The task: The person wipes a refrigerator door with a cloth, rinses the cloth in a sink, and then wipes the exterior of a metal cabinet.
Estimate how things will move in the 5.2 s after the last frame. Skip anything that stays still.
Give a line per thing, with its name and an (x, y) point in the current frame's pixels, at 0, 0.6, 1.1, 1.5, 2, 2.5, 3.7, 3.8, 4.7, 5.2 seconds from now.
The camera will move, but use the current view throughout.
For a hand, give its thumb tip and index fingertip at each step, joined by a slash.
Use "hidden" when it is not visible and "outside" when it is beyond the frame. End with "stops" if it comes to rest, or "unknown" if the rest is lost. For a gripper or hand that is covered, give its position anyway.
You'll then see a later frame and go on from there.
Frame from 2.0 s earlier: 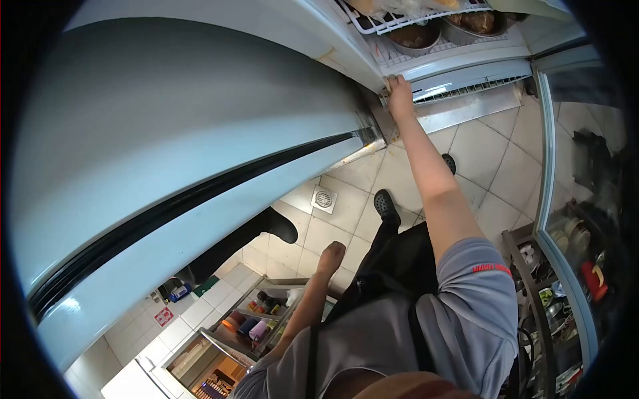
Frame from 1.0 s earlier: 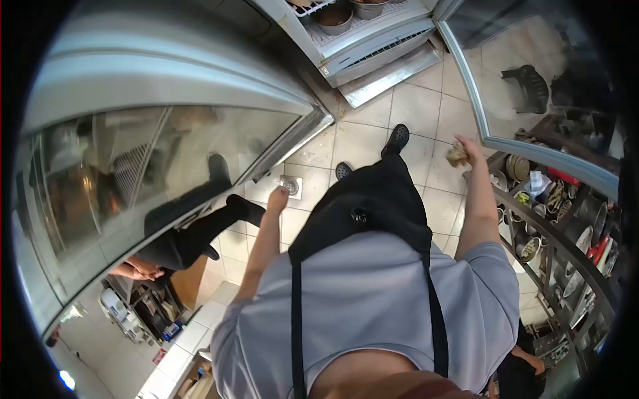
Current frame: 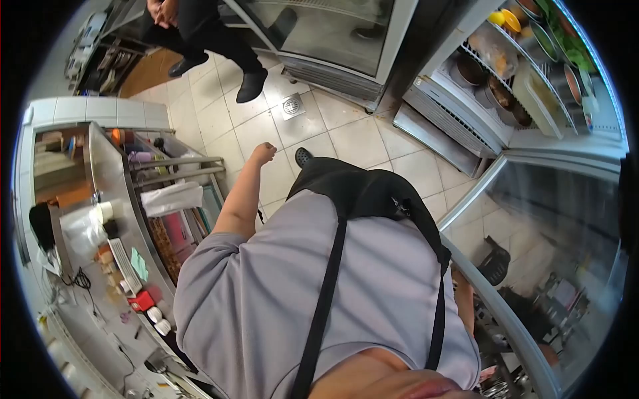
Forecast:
tan cleaning cloth: (433, 239) (404, 170) (322, 67) outside (360, 57) (320, 79) (118, 101) (113, 99) (99, 46) (107, 18)
glass refrigerator door: (534, 249) (518, 153) (526, 90) (526, 90) (526, 90) (526, 90) hidden hidden hidden hidden
left hand: (276, 146)/(274, 149) (230, 195)/(231, 198) (211, 212)/(213, 213) (225, 214)/(225, 216) (261, 170)/(263, 173) (255, 191)/(258, 192) (111, 135)/(114, 134) (105, 136)/(108, 134) (87, 99)/(89, 98) (93, 63)/(94, 63)
right hand: (458, 258)/(461, 255) (408, 163)/(408, 163) (349, 54)/(340, 47) outside (352, 66)/(349, 63) (331, 72)/(333, 70) (114, 95)/(114, 98) (108, 94)/(109, 96) (97, 42)/(98, 43) (106, 13)/(107, 13)

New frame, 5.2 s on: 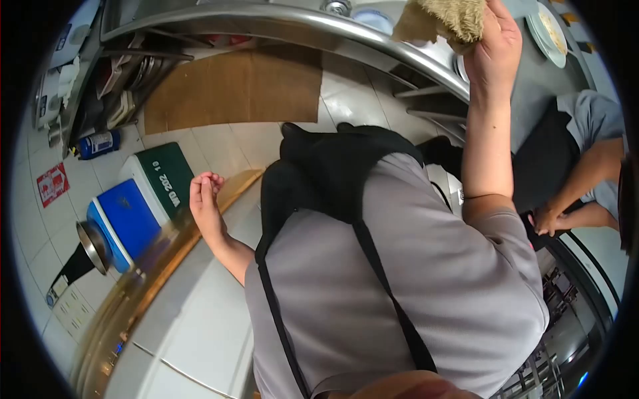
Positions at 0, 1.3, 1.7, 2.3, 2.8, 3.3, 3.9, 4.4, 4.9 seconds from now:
tan cleaning cloth: (447, 20) outside outside outside outside outside outside outside outside
left hand: (205, 177)/(210, 173) outside outside outside outside outside outside unknown

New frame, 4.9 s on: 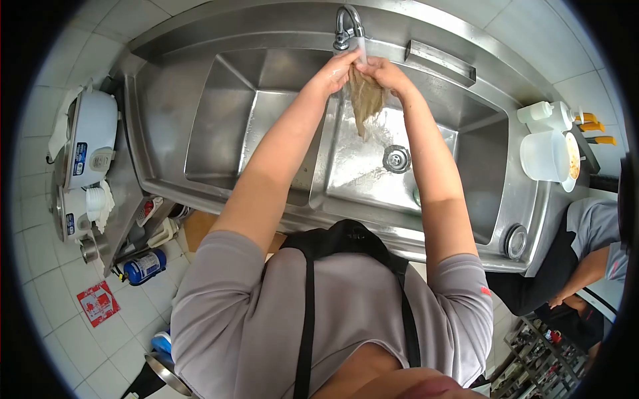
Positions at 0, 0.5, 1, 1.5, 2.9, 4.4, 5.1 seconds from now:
tan cleaning cloth: (364, 97) (386, 55) (418, 43) (425, 63) (362, 85) (370, 95) (368, 95)
left hand: (358, 44)/(368, 52) (399, 74)/(389, 77) (399, 101)/(385, 107) (367, 116)/(359, 124) (371, 57)/(361, 50) (375, 106)/(375, 97) (364, 94)/(360, 96)
right hand: (357, 63)/(357, 67) (381, 17)/(381, 23) outside (432, 10)/(424, 14) (361, 58)/(358, 56) (363, 67)/(363, 66) (356, 8)/(352, 12)

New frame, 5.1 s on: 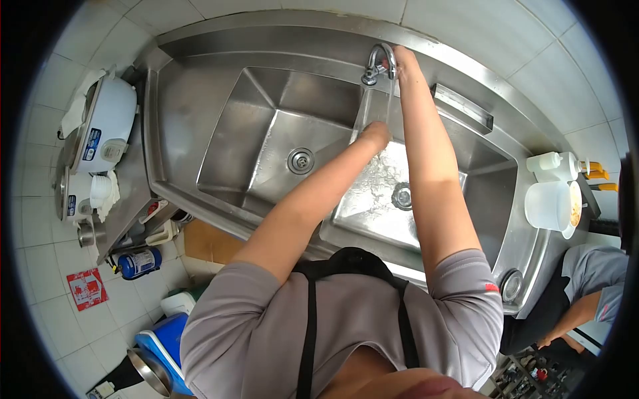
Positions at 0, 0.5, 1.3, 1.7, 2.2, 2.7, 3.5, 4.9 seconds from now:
tan cleaning cloth: (390, 136) (389, 137) (396, 134) (415, 172) hidden hidden (426, 250) outside
left hand: (386, 135)/(382, 136) (389, 138)/(388, 128) (378, 141)/(381, 128) (425, 187)/(431, 184) (418, 196)/(410, 197) (383, 214)/(383, 208) (410, 262)/(421, 241) outside
right hand: (391, 46)/(385, 49) (393, 54)/(387, 51) (398, 139)/(403, 128) (414, 154)/(409, 137) (409, 140)/(402, 148) (403, 183)/(389, 196) (429, 289)/(438, 272) outside

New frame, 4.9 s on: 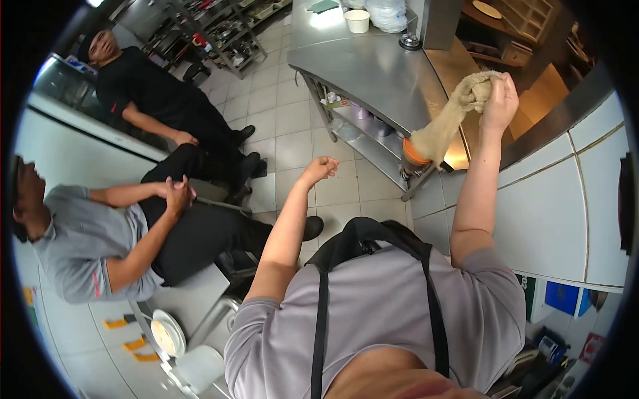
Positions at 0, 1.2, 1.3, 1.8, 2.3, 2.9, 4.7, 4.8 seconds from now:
tan cleaning cloth: (454, 112) (302, 41) (299, 36) (254, 28) (238, 25) (126, 92) (191, 149) (182, 147)
left hand: (336, 162)/(338, 162) (260, 117)/(260, 118) (255, 120)/(255, 120) (234, 103)/(234, 105) (217, 107)/(218, 111) (196, 132)/(199, 134) (207, 133)/(211, 133) (206, 133)/(210, 133)
right hand: (495, 77)/(490, 78) (293, 47)/(298, 35) (290, 42)/(295, 31) (256, 20)/(254, 22) (242, 16)/(234, 19) (120, 87)/(117, 90) (187, 149)/(191, 152) (185, 142)/(181, 144)

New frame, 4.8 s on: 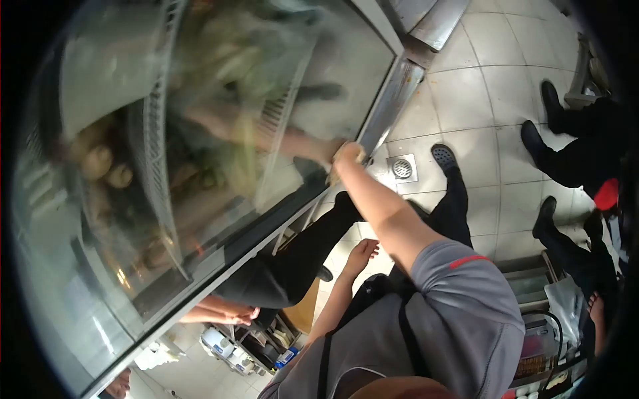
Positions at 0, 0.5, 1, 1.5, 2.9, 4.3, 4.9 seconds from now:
tan cleaning cloth: (344, 162) (95, 262) (355, 156) (396, 46) hidden hidden hidden
left hand: (372, 243)/(377, 244) (365, 251)/(364, 240) (372, 248)/(374, 240) (370, 246)/(374, 246) (363, 237)/(363, 239) (353, 234)/(354, 233) (346, 231)/(346, 235)
right hand: (367, 146)/(359, 133) (139, 296)/(108, 277) (357, 144)/(348, 145) (400, 34)/(396, 30) unknown

